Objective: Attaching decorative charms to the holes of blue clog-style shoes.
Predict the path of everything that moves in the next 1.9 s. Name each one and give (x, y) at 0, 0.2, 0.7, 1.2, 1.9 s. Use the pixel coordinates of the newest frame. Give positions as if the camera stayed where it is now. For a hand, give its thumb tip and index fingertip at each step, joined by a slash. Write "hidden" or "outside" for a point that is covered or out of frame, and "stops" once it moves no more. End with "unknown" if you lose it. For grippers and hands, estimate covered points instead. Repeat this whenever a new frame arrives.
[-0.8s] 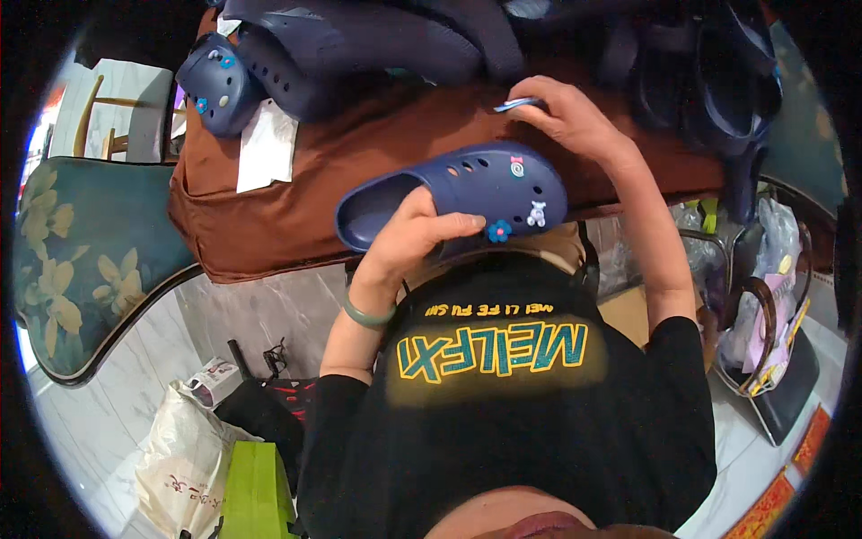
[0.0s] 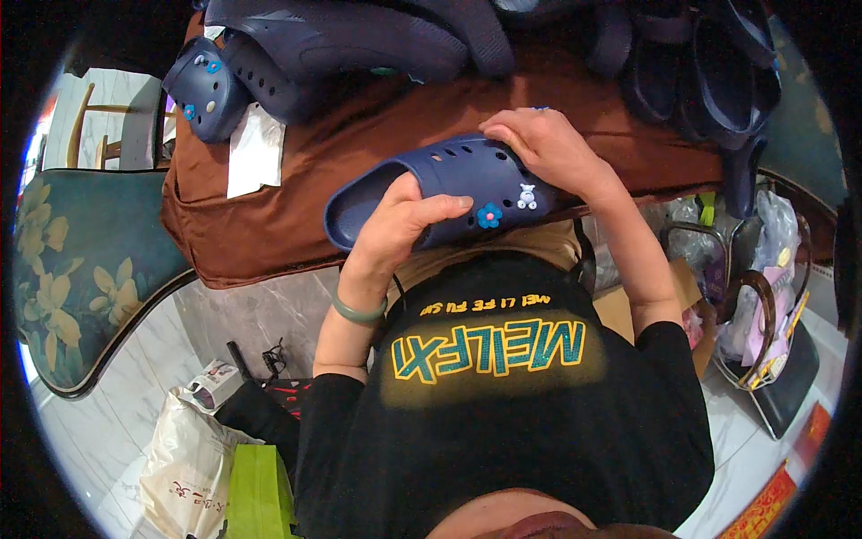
blue clog shoe: (442, 191) (442, 188) (432, 166) stops
blue Alice lettering charm: (541, 109) (553, 107) (582, 104) stops
pink and green charm: (525, 129) (529, 121) (539, 101) stops
white bear charm: (527, 197) (527, 195) (515, 156) (538, 134) (568, 106)
left hand: (467, 200)/(476, 162) (466, 197)/(478, 159) (450, 165)/(464, 141) (449, 164)/(464, 141) (443, 170)/(455, 151)
right hand: (492, 139)/(483, 128) (500, 116)/(495, 112) (512, 172)/(496, 127) (509, 123)/(502, 109) (481, 200)/(468, 165)

